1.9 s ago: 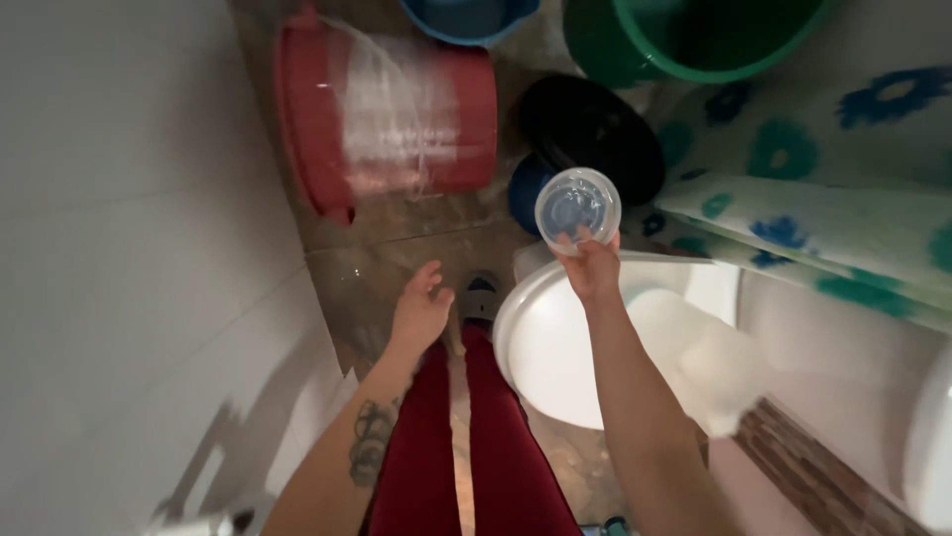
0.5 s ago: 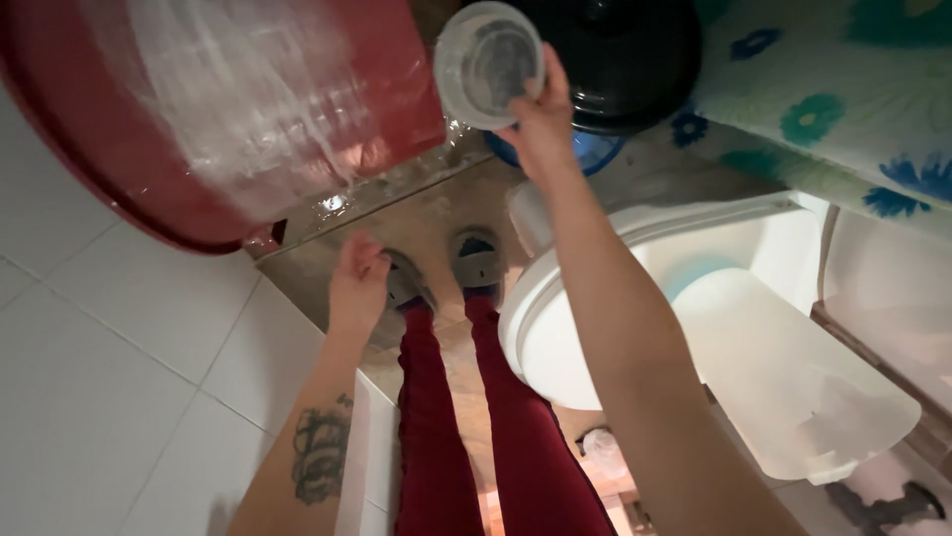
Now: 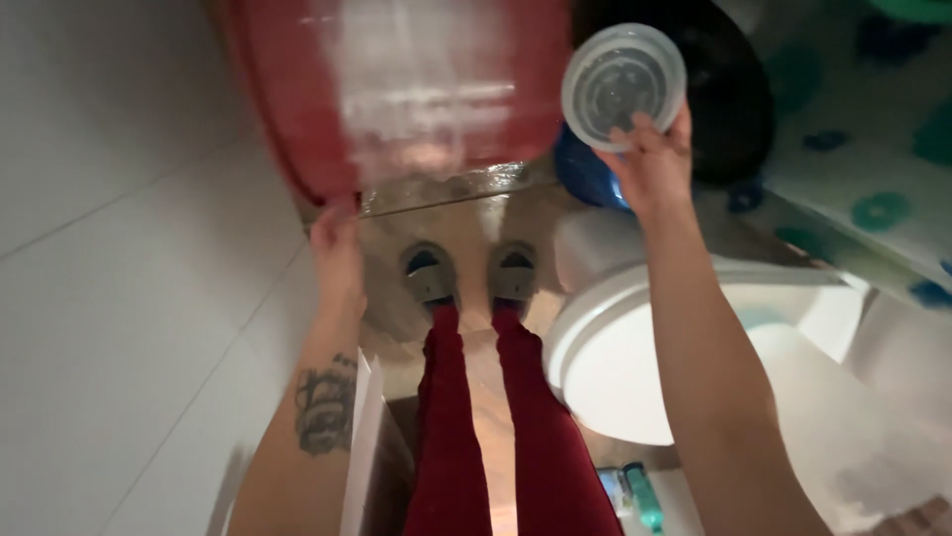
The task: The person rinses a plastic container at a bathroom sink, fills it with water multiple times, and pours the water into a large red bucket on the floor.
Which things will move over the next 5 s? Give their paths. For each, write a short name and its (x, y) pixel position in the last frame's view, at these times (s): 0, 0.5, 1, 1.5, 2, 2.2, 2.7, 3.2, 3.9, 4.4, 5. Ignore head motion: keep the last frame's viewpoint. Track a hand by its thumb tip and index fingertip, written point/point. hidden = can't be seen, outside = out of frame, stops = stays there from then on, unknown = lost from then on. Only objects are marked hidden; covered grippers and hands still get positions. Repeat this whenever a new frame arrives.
clear round plastic container: (623, 88) (473, 78) (504, 69) (509, 115) (302, 84) (303, 35) (495, 55) (536, 66) (593, 81) (576, 244) (490, 231)
large red bucket wrapped with tape: (399, 89) (390, 98) (346, 98) (323, 98) (352, 119) (347, 128) (358, 114) (382, 126) (393, 120) (409, 116) (409, 132)
left hand: (347, 220)/(336, 207) (286, 165)/(325, 151) (334, 204)/(334, 194) (290, 208)/(258, 195) (325, 175)/(251, 138) (312, 188)/(247, 139) (266, 157)/(232, 129) (272, 155)/(230, 122) (294, 135)/(261, 127) (376, 160)/(350, 159) (373, 216)/(351, 223)
right hand: (629, 131)/(666, 84) (496, 117)/(516, 56) (533, 129)/(557, 42) (547, 168)/(570, 75) (341, 112)/(347, 9) outside (516, 75)/(535, 36) (321, 46)/(356, 34) (623, 133)/(629, 106) (597, 269)/(602, 231) (515, 247)/(498, 238)

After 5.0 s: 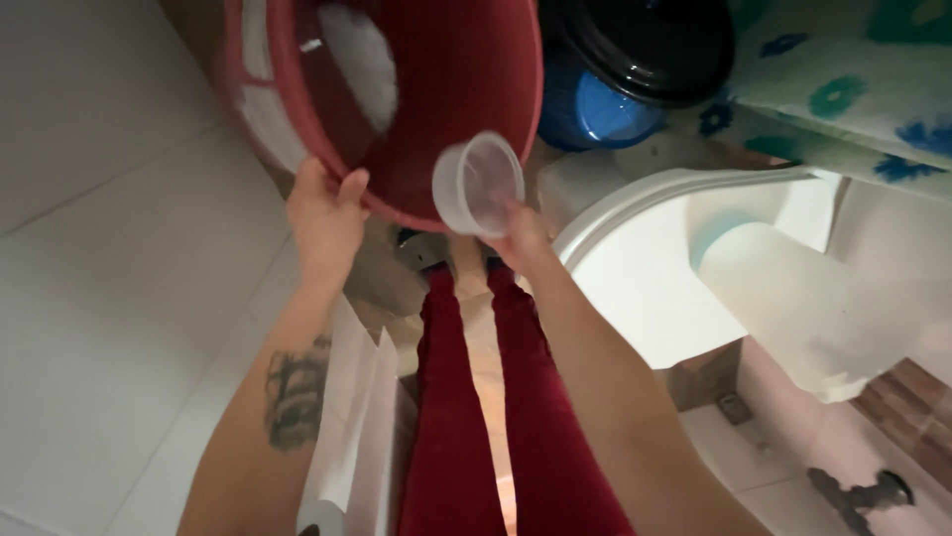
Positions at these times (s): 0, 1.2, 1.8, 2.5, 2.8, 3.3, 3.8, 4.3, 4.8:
clear round plastic container: (479, 185) (573, 175) (635, 231) outside outside outside outside outside outside
large red bucket wrapped with tape: (387, 97) (328, 97) (348, 93) stops
left hand: (362, 170)/(341, 179) (465, 87)/(434, 76) (521, 246)/(496, 233) outside outside outside outside outside outside
right hand: (505, 197)/(488, 191) (595, 188)/(585, 178) (660, 267)/(656, 241) outside outside outside outside outside outside

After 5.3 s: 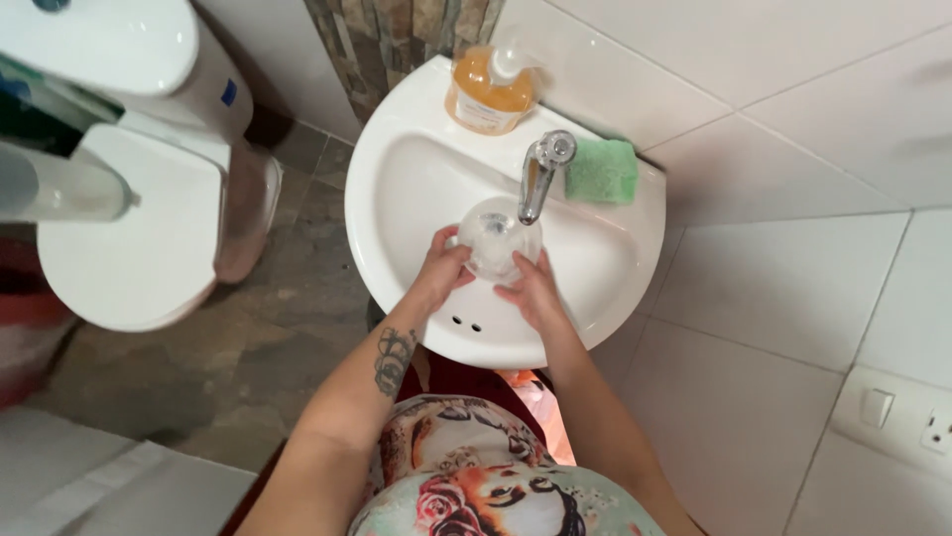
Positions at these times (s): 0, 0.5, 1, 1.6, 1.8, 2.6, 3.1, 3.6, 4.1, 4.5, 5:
clear round plastic container: (498, 240) (504, 246) (507, 252) (514, 254) (515, 254) (518, 258) (520, 259) (521, 264) (524, 260) (524, 252) (508, 240)
chrome faucet knob: (558, 147) (554, 148) (546, 146) hidden hidden hidden hidden hidden hidden hidden (543, 132)
left hand: (468, 251)/(462, 230) (546, 183)/(553, 136) (552, 153)/(549, 139) (566, 156)/(543, 130) (550, 152)/(541, 130) (552, 150)/(549, 129) (553, 171)/(551, 130) (561, 161)/(559, 156) (561, 162)/(563, 155) (559, 162)/(562, 155) (536, 163)/(536, 163)
right hand: (516, 254)/(527, 243) (508, 264)/(519, 240) (506, 267)/(514, 246) (506, 266)/(514, 239) (506, 267)/(512, 238) (506, 275)/(520, 239) (514, 282)/(530, 248) (509, 281)/(524, 243) (516, 275)/(533, 231) (522, 265)/(526, 223) (536, 268)/(540, 226)

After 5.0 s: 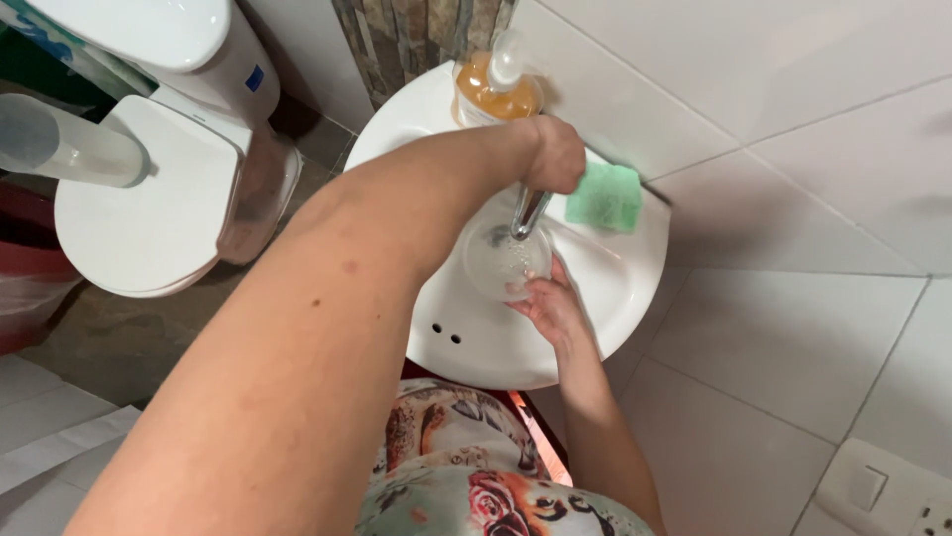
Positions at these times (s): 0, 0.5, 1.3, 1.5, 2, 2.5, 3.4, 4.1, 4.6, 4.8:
clear round plastic container: (506, 255) (501, 280) (505, 292) (455, 293) (144, 259) outside outside outside outside outside
large red bucket wrapped with tape: (30, 275) (30, 275) (30, 275) (30, 275) (30, 275) (30, 275) outside outside outside outside
left hand: (541, 178)/(541, 178) (557, 188)/(555, 187) (595, 164)/(594, 171) (550, 217)/(568, 208) (52, 235)/(61, 204) outside (3, 225)/outside outside outside outside
right hand: (530, 286)/(540, 245) (524, 309)/(529, 267) (508, 314)/(518, 266) (497, 315)/(504, 264) (277, 269)/(280, 218) (33, 250)/(42, 204) (43, 203)/(53, 174) outside outside outside

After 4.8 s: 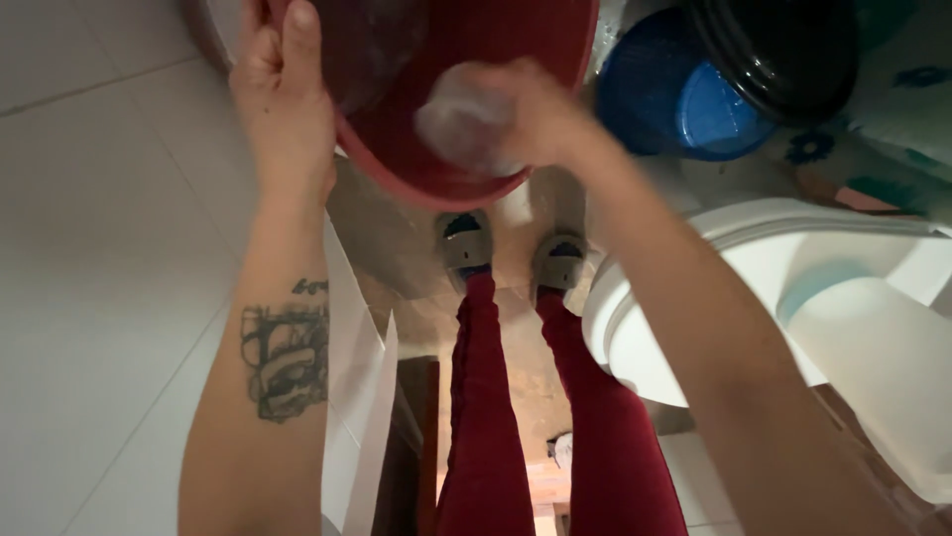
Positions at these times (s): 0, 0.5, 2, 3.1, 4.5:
clear round plastic container: (469, 119) (439, 79) (716, 285) (722, 301) (722, 301)
large red bucket wrapped with tape: (416, 77) (420, 79) (415, 80) (422, 70) (379, 87)
left hand: (294, 13)/(303, 88) outside/(340, 30) (482, 117)/(467, 148) (493, 115)/(474, 136) (145, 13)/(155, 15)
right hand: (486, 139)/(464, 71) (483, 98)/(448, 7) (733, 279)/(745, 260) (472, 187)/(467, 170) (541, 116)/(558, 59)

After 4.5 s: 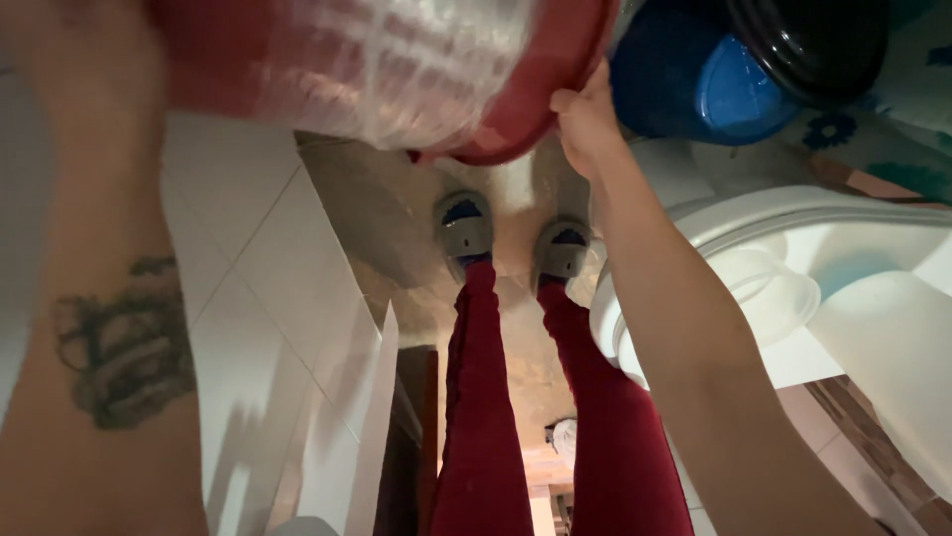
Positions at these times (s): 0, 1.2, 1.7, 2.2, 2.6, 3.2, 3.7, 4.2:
clear round plastic container: (759, 293) (759, 293) (759, 293) (751, 334) (861, 443) outside outside outside
large red bucket wrapped with tape: (379, 67) hidden outside stops
right hand: (552, 100)/(571, 37) outside (689, 228)/(668, 163) (750, 282)/(726, 251) (796, 376)/(816, 329) outside outside outside

